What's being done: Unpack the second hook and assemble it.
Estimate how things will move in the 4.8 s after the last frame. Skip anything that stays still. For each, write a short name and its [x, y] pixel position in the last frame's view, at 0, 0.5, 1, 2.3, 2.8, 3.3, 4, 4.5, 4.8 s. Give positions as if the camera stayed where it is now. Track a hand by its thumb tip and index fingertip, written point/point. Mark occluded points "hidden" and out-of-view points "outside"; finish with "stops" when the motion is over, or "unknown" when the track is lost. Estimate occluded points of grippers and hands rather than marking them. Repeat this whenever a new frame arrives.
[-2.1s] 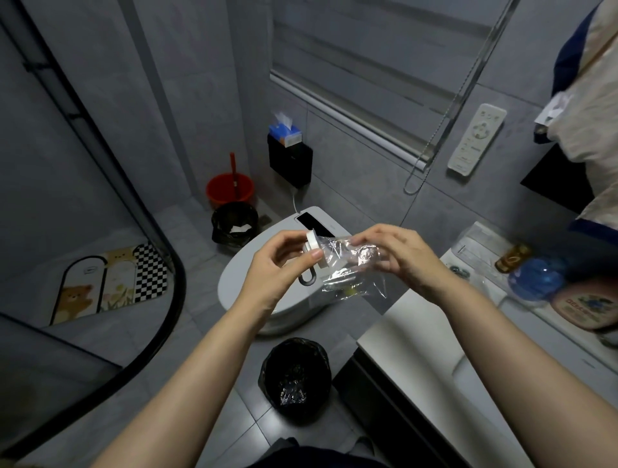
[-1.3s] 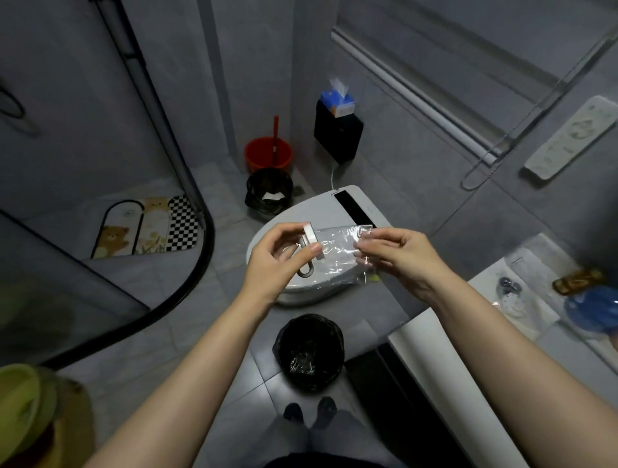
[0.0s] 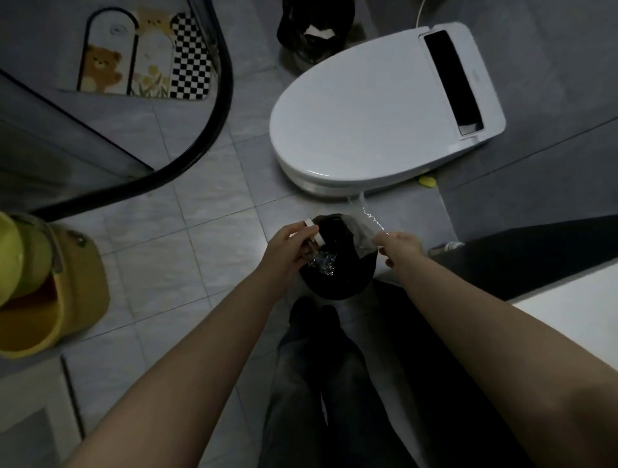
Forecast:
white round suction hook: [313, 235] [310, 233] [308, 238] outside outside hidden hidden hidden hidden
clear plastic bag: [364, 230] [358, 248] [326, 261] [326, 261] [326, 261] [326, 261] hidden hidden hidden
left hand: [318, 230]/[315, 229] [312, 229]/[311, 229] [310, 234]/[310, 234] outside/[614, 129] outside unknown
right hand: [371, 242]/[378, 240] [360, 255]/[362, 256] [351, 261]/[360, 261] outside outside unknown

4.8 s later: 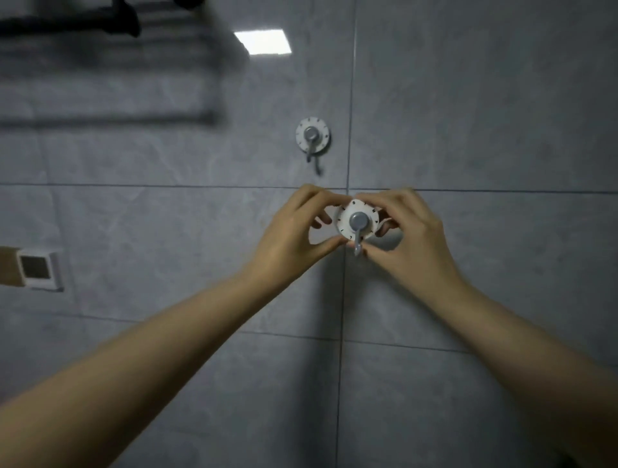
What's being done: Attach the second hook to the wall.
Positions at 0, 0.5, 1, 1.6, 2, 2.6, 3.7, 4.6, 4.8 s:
white round suction hook: [358, 221] [407, 148] [392, 138] [391, 141] [391, 141] [393, 141] hidden hidden hidden
left hand: [351, 238]/[347, 204] [403, 162]/[391, 135] [385, 150]/[377, 126] [380, 152]/[375, 133] [382, 153]/[379, 128] [370, 163]/[354, 159] outside unknown
right hand: [352, 243]/[362, 202] [407, 165]/[413, 124] [390, 154]/[398, 121] [394, 158]/[399, 121] [397, 159]/[402, 120] [430, 141]/[425, 117] [35, 290]/[3, 282] unknown

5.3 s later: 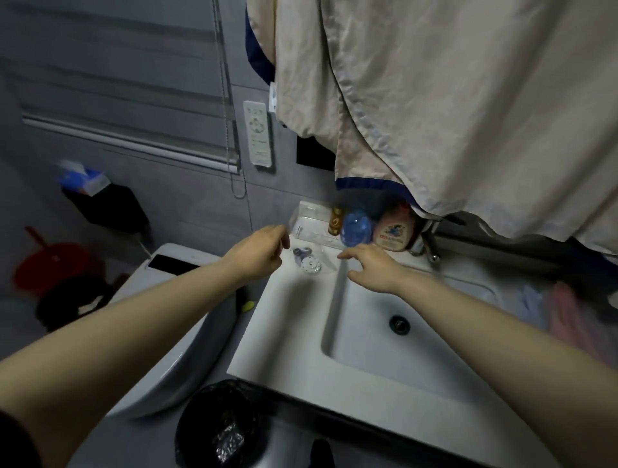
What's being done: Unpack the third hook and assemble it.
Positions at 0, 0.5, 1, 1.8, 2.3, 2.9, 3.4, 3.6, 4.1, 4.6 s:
clear plastic bag: [313, 262] [313, 262] [311, 259] [290, 269] [241, 286] [185, 308] [185, 312] [182, 308] [178, 311] [169, 317]
white round hook base: [311, 265] [311, 265] [310, 264] [291, 276] [244, 298] [197, 331] [188, 329] [186, 325] [188, 329] [181, 332]
grey metal hook piece: [302, 254] [302, 254] [302, 253] [275, 264] [223, 281] [164, 320] [159, 317] [159, 309] [165, 306] [162, 313]
left hand: [271, 255]/[284, 246] [287, 274]/[285, 267] [302, 263]/[301, 267] [279, 261]/[287, 266] [233, 282]/[237, 281] [175, 314]/[181, 310] [167, 315]/[176, 308] [170, 322]/[176, 306] [169, 325]/[174, 309] [162, 329]/[162, 313]
right hand: [353, 274]/[341, 257] [337, 266]/[335, 254] [319, 265]/[326, 254] [307, 267]/[301, 253] [259, 273]/[256, 269] [251, 256]/[246, 249] [214, 289]/[202, 288] [215, 283]/[202, 285] [186, 308]/[172, 299] [193, 306]/[186, 305]

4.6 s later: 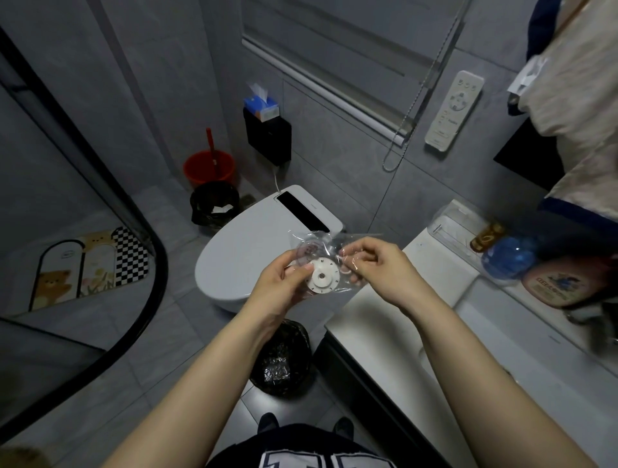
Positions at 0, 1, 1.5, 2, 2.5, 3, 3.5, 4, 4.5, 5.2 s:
clear plastic bag: [326, 261] [340, 278] [344, 276] [358, 280] [401, 308] [417, 319] [411, 320] stops
white round hook base: [323, 276] [339, 286] [338, 280] [360, 288] [450, 309] [456, 329] [418, 318] [400, 288] [388, 281] [377, 258]
grey metal hook piece: [311, 251] [320, 262] [329, 260] [368, 264] [465, 292] [471, 313] [434, 299] [420, 272] [408, 264] [404, 248]
left hand: [313, 266]/[317, 253] [316, 268]/[326, 266] [316, 267]/[325, 266] [321, 269]/[331, 266] [353, 296]/[359, 295] [371, 311]/[372, 312] [394, 292]/[410, 302] [389, 281]/[401, 276] [383, 279]/[390, 270] [372, 250]/[380, 240]
right hand: [345, 261]/[341, 256] [346, 275]/[343, 272] [348, 271]/[346, 270] [369, 276]/[367, 275] [461, 300]/[464, 298] [469, 322]/[466, 320] [431, 308]/[431, 304] [416, 280]/[412, 279] [405, 271]/[406, 265] [402, 260]/[410, 256]

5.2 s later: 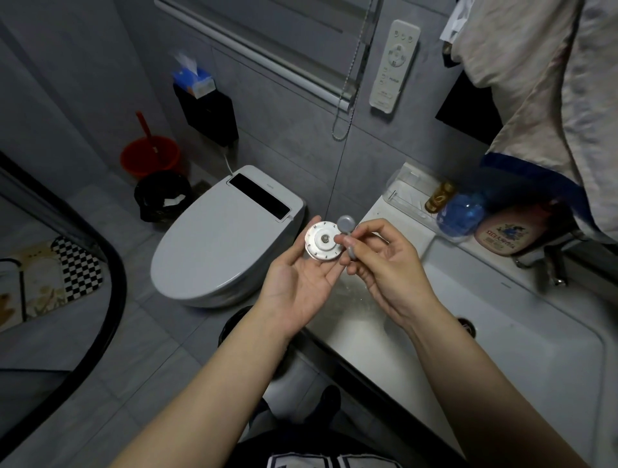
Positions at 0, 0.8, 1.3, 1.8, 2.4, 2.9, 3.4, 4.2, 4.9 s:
white round hook base: [324, 240] [325, 239] [324, 236] [327, 242] [323, 247] [348, 278] [325, 264] [314, 261] [318, 251]
grey metal hook piece: [347, 229] [341, 221] [339, 227] [342, 235] [338, 250] [359, 269] [338, 264] [327, 260] [333, 255]
left hand: [317, 234]/[327, 220] [311, 241]/[331, 227] [311, 225]/[329, 226] [322, 235]/[327, 225] [325, 244]/[321, 226] [347, 272]/[354, 256] [325, 251]/[325, 243] [314, 248]/[314, 239] [321, 246]/[316, 230]
right hand: [345, 242]/[353, 237] [349, 232]/[351, 232] [357, 234]/[358, 233] [360, 240]/[360, 230] [342, 276]/[342, 249] [356, 242]/[358, 235] [352, 282]/[349, 284] [339, 272]/[338, 267] [343, 265]/[341, 255]

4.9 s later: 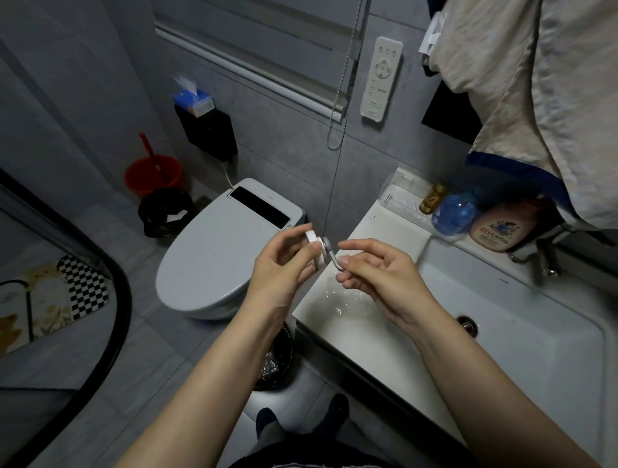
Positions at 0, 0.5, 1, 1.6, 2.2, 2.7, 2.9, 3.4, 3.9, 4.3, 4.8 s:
white round hook base: [316, 249] [337, 260] [347, 275] [335, 263] [333, 255] [341, 267] [341, 262] [334, 259] [323, 239] [326, 238] [340, 256]
grey metal hook piece: [330, 252] [349, 259] [358, 264] [347, 253] [344, 257] [355, 262] [354, 254] [348, 259] [332, 253] [318, 248] [331, 262]
left hand: [318, 243]/[313, 229] [337, 253]/[338, 239] [349, 270]/[350, 253] [346, 262]/[337, 241] [337, 254]/[331, 232] [348, 278]/[342, 249] [350, 264]/[343, 240] [341, 267]/[334, 239] [343, 257]/[316, 223] [337, 255]/[321, 221] [351, 273]/[338, 231]
right hand: [340, 260]/[338, 251] [354, 258]/[357, 260] [359, 241]/[360, 238] [353, 231]/[352, 238] [350, 263]/[350, 263] [355, 241]/[354, 248] [373, 228]/[349, 247] [356, 247]/[348, 255] [347, 255]/[334, 250] [357, 252]/[344, 246] [342, 255]/[339, 222]

